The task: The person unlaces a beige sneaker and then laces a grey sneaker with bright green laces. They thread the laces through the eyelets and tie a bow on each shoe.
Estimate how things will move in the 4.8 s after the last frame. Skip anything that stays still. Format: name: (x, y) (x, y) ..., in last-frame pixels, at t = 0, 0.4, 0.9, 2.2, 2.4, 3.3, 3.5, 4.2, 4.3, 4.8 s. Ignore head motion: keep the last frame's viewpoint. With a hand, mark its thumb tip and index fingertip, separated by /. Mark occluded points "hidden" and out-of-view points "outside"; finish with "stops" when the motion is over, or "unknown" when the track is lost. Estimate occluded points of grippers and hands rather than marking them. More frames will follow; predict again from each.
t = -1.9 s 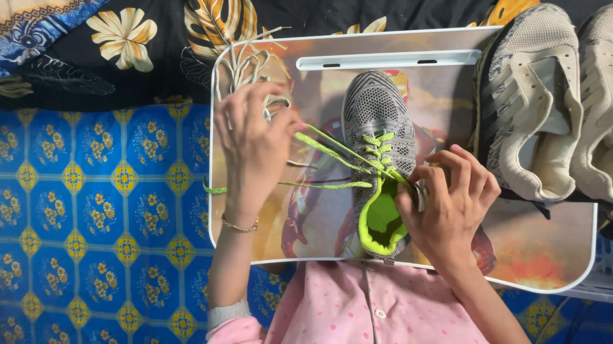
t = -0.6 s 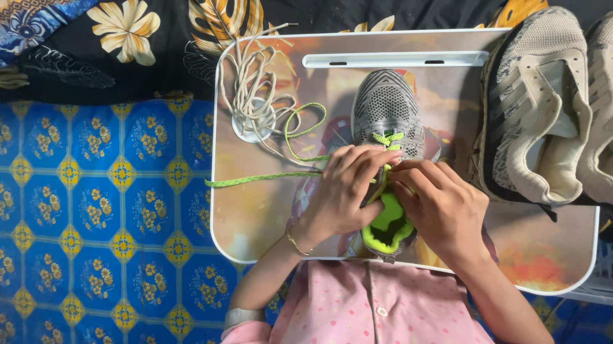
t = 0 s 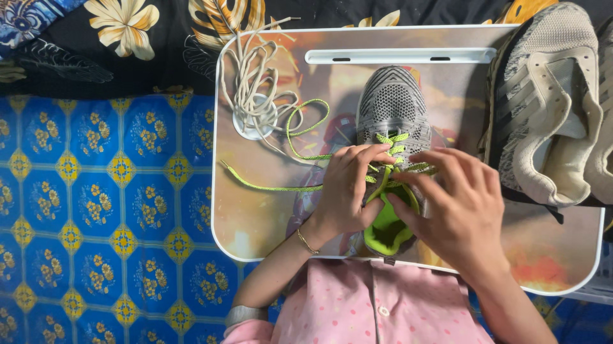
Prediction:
bright green shoelace: (388, 158) (396, 162) (390, 158) (403, 149) (391, 146) (396, 152) (382, 161) (366, 157) (369, 156) (380, 155)
left hand: (377, 195)/(384, 146) (379, 196)/(383, 150) (380, 196)/(384, 150) (386, 194)/(402, 155) (377, 188)/(401, 165) (389, 173)/(389, 168) (350, 152)/(350, 164) (304, 141)/(296, 132) (323, 148)/(315, 131) (351, 154)/(344, 148)
right hand: (406, 195)/(406, 177) (484, 169)/(495, 164) (411, 196)/(405, 185) (451, 208)/(466, 188) (418, 188)/(425, 179) (418, 190)/(425, 179) (421, 190)/(428, 177) (415, 190)/(417, 177) (414, 189)/(416, 176) (416, 191)/(432, 178)

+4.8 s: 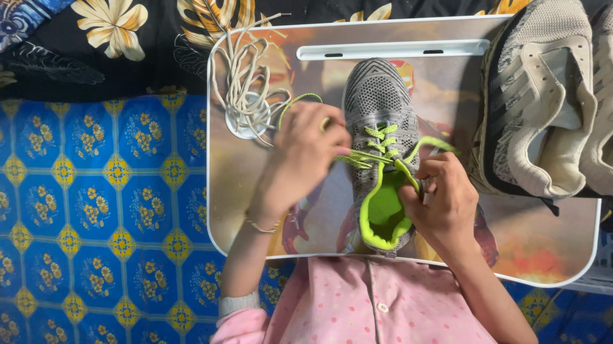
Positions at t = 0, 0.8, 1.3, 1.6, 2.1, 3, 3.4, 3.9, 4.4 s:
bright green shoelace: (369, 149) (356, 147) (312, 121) (338, 135) (366, 142) (372, 142) (379, 143) (375, 142) hidden
left hand: (341, 150)/(334, 143) (321, 137)/(324, 137) (360, 181)/(358, 126) (360, 175)/(362, 117) (356, 179)/(355, 126) (361, 180)/(360, 127) (361, 180)/(361, 128) (365, 182)/(365, 129) (367, 184)/(380, 131)
right hand: (407, 186)/(422, 171) (405, 181)/(418, 170) (383, 179)/(375, 145) (382, 159)/(384, 151) (420, 154)/(419, 137) (415, 161)/(423, 145) (478, 155)/(481, 151) (392, 175)/(396, 164) unknown

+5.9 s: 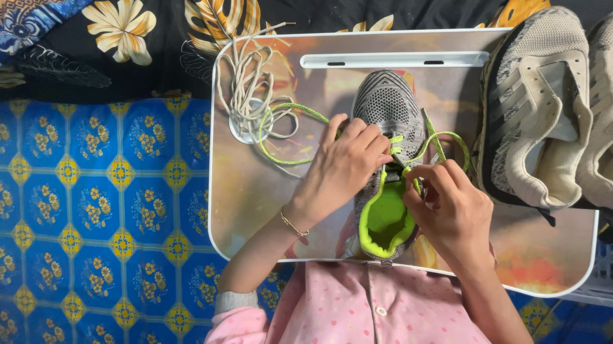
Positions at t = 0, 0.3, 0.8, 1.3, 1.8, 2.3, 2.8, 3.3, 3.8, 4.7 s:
bright green shoelace: (391, 145) (359, 143) (369, 147) (380, 146) (336, 135) (317, 126) (322, 128) (318, 129) (320, 128) (363, 141)
left hand: (387, 161)/(381, 147) (322, 116)/(314, 111) (356, 137)/(352, 133) (378, 153)/(372, 147) (288, 114)/(280, 102) (367, 180)/(367, 122) (364, 182)/(357, 123) stops
right hand: (409, 190)/(413, 176) (409, 190)/(412, 175) (408, 190)/(410, 173) (409, 190)/(410, 170) (407, 186)/(411, 169) (399, 175)/(391, 151) (397, 162)/(402, 155) (391, 157)/(398, 142) (401, 160)/(396, 146) (455, 147)/(451, 134)

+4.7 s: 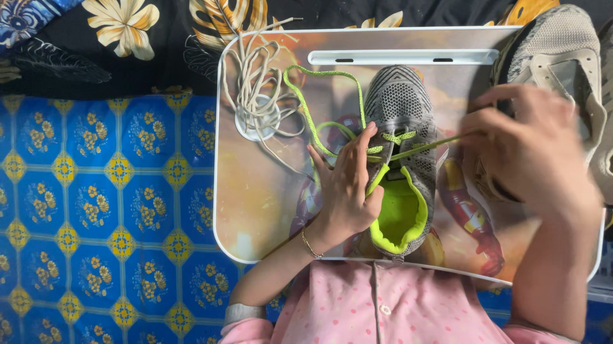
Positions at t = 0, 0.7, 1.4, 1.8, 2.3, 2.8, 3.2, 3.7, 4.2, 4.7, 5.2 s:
bright green shoelace: (374, 140) (395, 142) (403, 141) (426, 136) (424, 140) (423, 136) (419, 136) (395, 135) (389, 131) (409, 142) (386, 139)
left hand: (376, 185)/(367, 126) (377, 186)/(368, 124) (378, 186)/(376, 128) (395, 197)/(413, 146) (387, 187)/(411, 139) (404, 151)/(410, 119) (406, 147)/(396, 135) (369, 111)/(363, 100) (364, 101)/(350, 99) (400, 140)/(390, 130) (382, 144)/(382, 117)
right hand: (468, 146)/(465, 133) (487, 140)/(486, 132) (484, 138)/(483, 130) (429, 188)/(436, 161) (446, 182)/(445, 162) (435, 181)/(432, 161) (434, 182)/(432, 160) (429, 184)/(424, 165) (428, 188)/(426, 168) (424, 178)/(439, 178) (427, 175)/(437, 173)

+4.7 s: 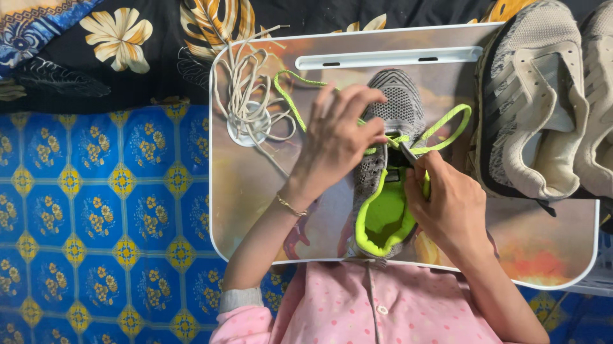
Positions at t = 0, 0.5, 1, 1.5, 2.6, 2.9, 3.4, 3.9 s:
bright green shoelace: (393, 140) (370, 137) (378, 135) (336, 127) (307, 124) (311, 127) (334, 131) (325, 129)
left hand: (384, 137)/(373, 128) (366, 142)/(365, 115) (374, 141)/(378, 119) (308, 96)/(305, 87) (387, 194)/(384, 117) (355, 182)/(330, 132) (353, 180)/(332, 134) (356, 179)/(353, 135)
right hand: (408, 174)/(423, 173) (412, 171)/(421, 169) (415, 172)/(423, 165) (418, 173)/(425, 166) (393, 155)/(397, 139) (386, 160)/(387, 140) (432, 116)/(441, 105) (411, 146)/(418, 134)

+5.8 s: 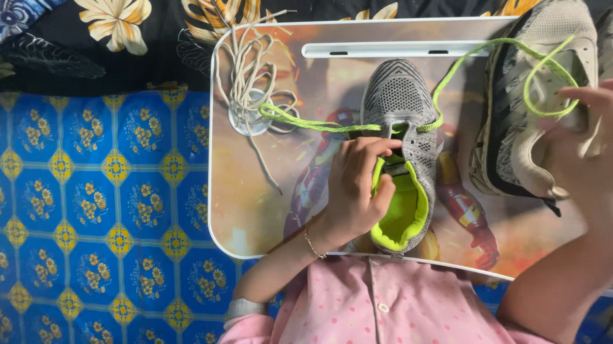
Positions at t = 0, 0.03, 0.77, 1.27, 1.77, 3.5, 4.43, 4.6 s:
bright green shoelace: (435, 110) (437, 110) (437, 126) (410, 110) (398, 103) hidden (401, 90) (397, 86)
left hand: (383, 173)/(392, 141) (387, 172)/(396, 143) (414, 138)/(407, 131) (412, 56)/(409, 61) outside (420, 163)/(378, 84) stops

